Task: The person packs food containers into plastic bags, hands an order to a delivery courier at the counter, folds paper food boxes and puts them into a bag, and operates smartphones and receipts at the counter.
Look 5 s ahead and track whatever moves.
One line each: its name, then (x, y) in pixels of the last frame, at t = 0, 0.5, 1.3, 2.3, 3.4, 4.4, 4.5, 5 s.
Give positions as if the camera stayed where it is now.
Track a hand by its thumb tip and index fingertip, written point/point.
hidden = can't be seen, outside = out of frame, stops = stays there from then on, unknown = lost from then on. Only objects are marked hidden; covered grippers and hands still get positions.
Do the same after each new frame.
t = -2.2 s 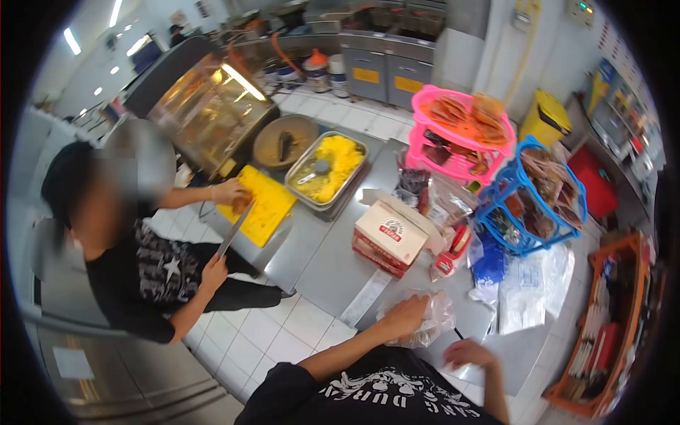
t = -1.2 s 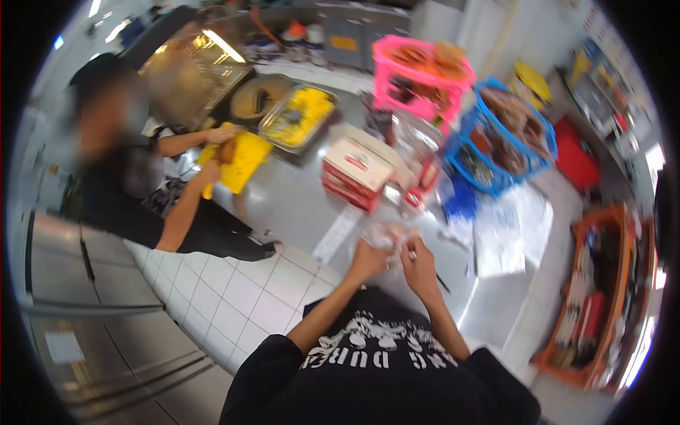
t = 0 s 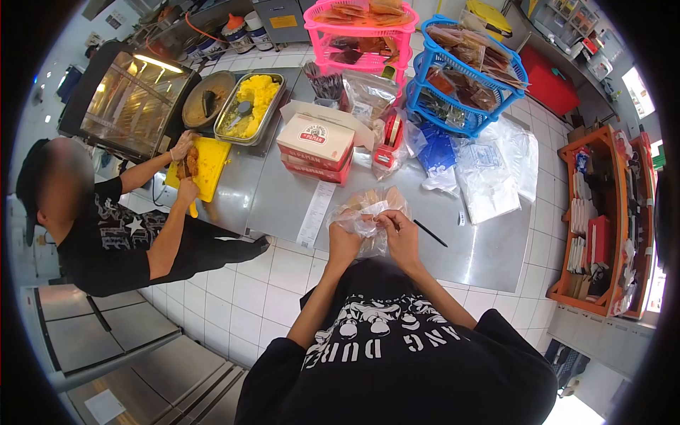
clear plastic bag with brown food container: (370, 217) (369, 216) (370, 220) (386, 218) (598, 288) (638, 260) stops
left hand: (369, 228)/(370, 217) (367, 226)/(368, 216) (372, 229)/(373, 218) (380, 235)/(381, 232) (609, 298)/(609, 299) (635, 210)/(633, 207) (631, 194)/(629, 191) (624, 174)/(622, 170)
right hand: (383, 218)/(380, 217) (380, 221)/(378, 216) (387, 218)/(383, 219) (392, 236)/(386, 227) (603, 302)/(606, 294) (641, 268)/(642, 265) (642, 267)/(642, 266) (636, 234)/(635, 235)

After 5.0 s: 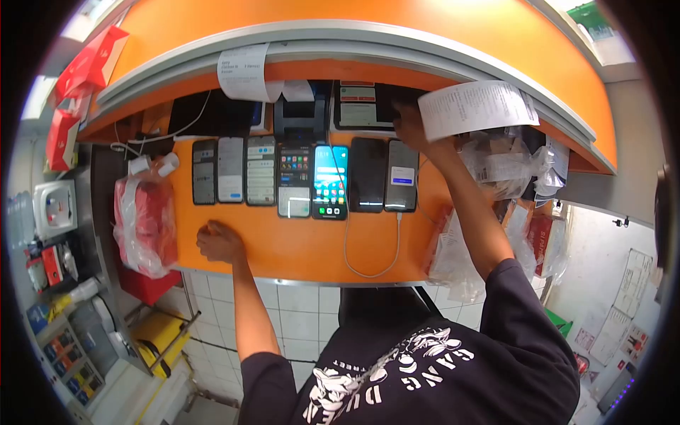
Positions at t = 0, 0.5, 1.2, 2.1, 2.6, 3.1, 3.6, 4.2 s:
curled white paper receipt: (297, 91) (297, 91) (297, 91) (297, 91) (297, 91) (295, 93) (257, 123) (269, 297)
left hand: (211, 220)/(206, 229) (211, 221)/(206, 229) (210, 219)/(206, 229) (211, 220)/(206, 228) (211, 220)/(207, 229) (210, 221)/(205, 229) (226, 207)/(213, 202) (229, 155)/(216, 144)
right hand: (399, 118)/(397, 106) (402, 123)/(399, 110) (426, 127)/(422, 116) (424, 129)/(406, 110) (369, 150)/(361, 135) (298, 109)/(302, 84) (277, 152)/(268, 132) (289, 296)/(282, 288)

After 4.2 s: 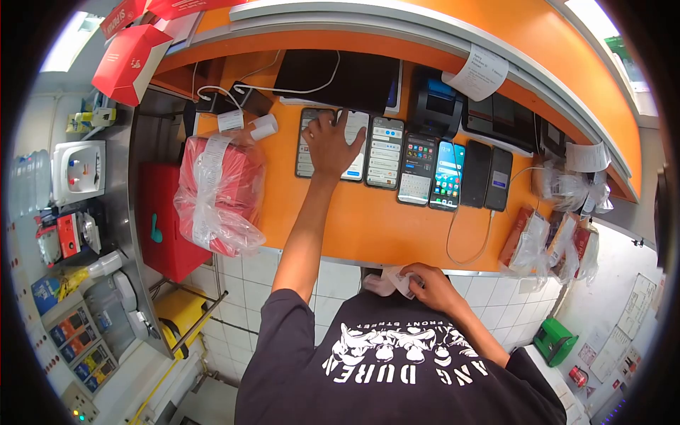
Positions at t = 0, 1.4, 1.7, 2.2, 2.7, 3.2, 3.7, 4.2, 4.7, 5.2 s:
curled white paper receipt: (391, 282) (421, 273) (422, 273) (417, 238) (414, 243) (425, 251) (405, 233) (398, 231) (447, 242) (452, 245)
left hand: (360, 131)/(344, 115) (366, 165)/(348, 146) (373, 177)/(358, 155) (423, 238)/(426, 230) (429, 257)/(428, 242) (439, 260)/(436, 251) (420, 242)/(416, 243) (412, 239)/(409, 246) (457, 254)/(449, 259) (463, 256)/(457, 259)
right hand: (414, 280)/(405, 272) (425, 244)/(426, 254) (427, 245)/(427, 254) (425, 261)/(427, 257) (494, 223)/(501, 221) (495, 217)/(497, 216) (508, 193)/(509, 193) (525, 213)/(538, 205) (544, 221)/(569, 221) (576, 212)/(581, 212)

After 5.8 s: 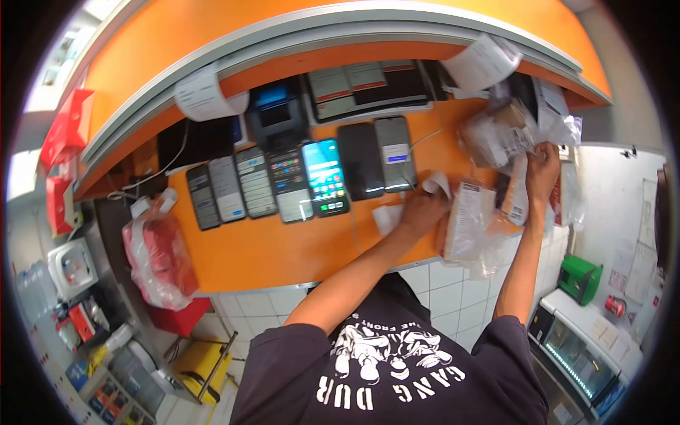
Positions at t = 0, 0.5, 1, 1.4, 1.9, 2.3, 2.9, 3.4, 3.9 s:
curled white paper receipt: (423, 197) (405, 206) (421, 262) (350, 296) (162, 212) (197, 157) (201, 153) (199, 157) (295, 288)
white charging cable: (425, 138) (377, 135) (289, 251) (289, 246) (331, 239) (305, 236) (305, 230) (295, 234) hidden
left hand: (434, 202)/(434, 197) (419, 207)/(417, 186) (411, 279)/(409, 274) (345, 316)/(356, 307) (174, 213)/(175, 207) (203, 179)/(198, 168) (205, 179)/(203, 162) (206, 179)/(206, 162) (300, 307)/(307, 294)
right hand: (533, 154)/(538, 153) (505, 159)/(511, 154) (544, 266)/(537, 222) (331, 309)/(339, 302) (249, 238)/(250, 236) (237, 235)/(235, 234) (244, 231)/(238, 227) (235, 239)/(242, 232) (302, 284)/(301, 264)

